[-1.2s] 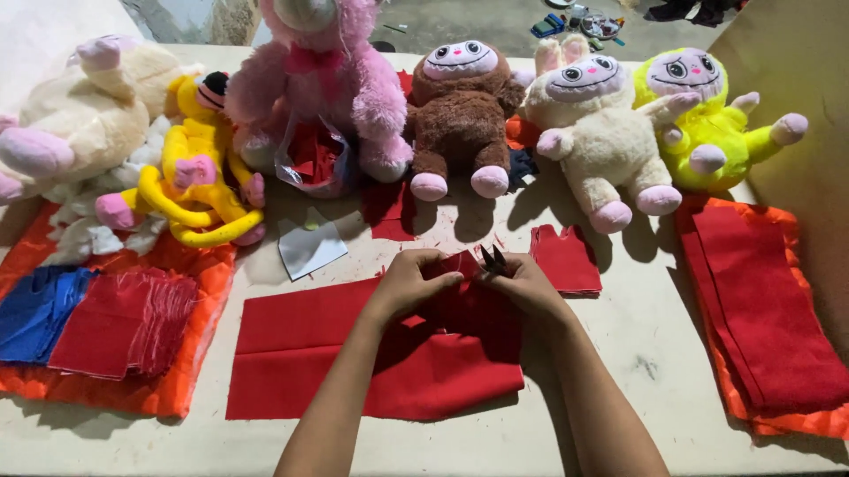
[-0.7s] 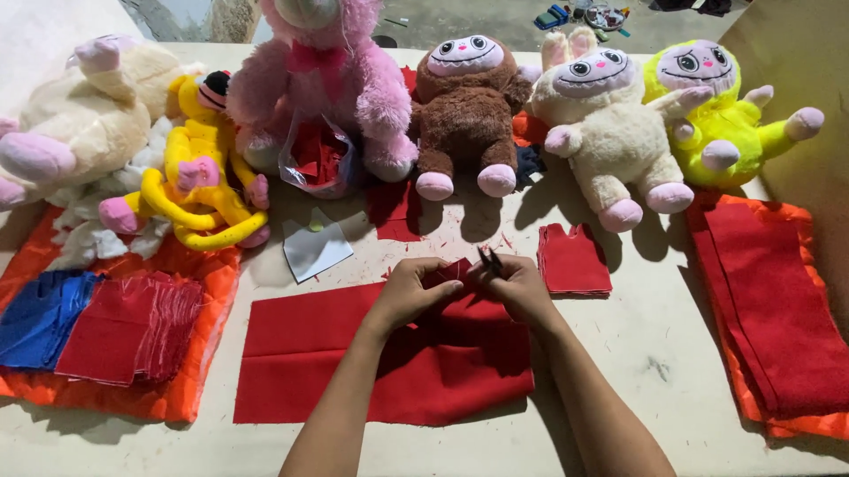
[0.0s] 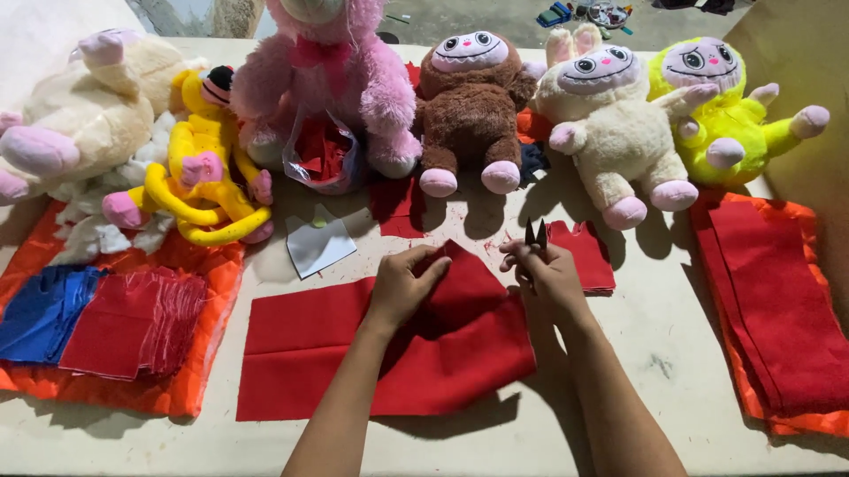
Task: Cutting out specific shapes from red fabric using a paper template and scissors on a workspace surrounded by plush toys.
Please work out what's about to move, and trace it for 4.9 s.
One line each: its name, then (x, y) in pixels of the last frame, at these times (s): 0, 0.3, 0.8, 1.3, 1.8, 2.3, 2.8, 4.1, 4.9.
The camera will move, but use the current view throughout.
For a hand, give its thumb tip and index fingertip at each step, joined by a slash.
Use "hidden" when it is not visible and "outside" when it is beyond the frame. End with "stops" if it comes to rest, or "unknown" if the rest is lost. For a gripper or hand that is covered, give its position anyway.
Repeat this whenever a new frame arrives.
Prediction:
small black thread snips: (536, 241) (515, 256) (490, 276) (490, 267) (515, 281) (502, 283) (498, 281) (486, 283) (486, 283)
left hand: (447, 259)/(445, 256) (437, 250)/(435, 248) (467, 310)/(465, 306) (466, 308)/(452, 295) (469, 310)/(471, 305) (469, 308)/(473, 302) stops
right hand: (516, 246)/(507, 249) (498, 257)/(494, 274) (467, 296)/(467, 289) (465, 286)/(468, 284) (506, 277)/(507, 295) (495, 279)/(504, 294) (499, 278)/(503, 292) (493, 277)/(494, 291) (490, 278)/(496, 291)

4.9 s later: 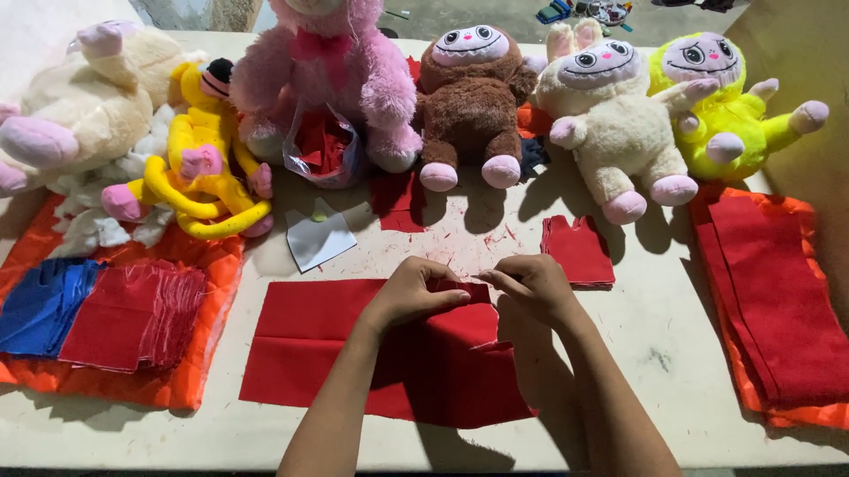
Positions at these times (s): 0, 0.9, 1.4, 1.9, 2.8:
left hand: (468, 296)/(467, 292) (466, 300)/(465, 295) (468, 300)/(466, 297) (469, 294)/(469, 290) (458, 262)/(458, 269)

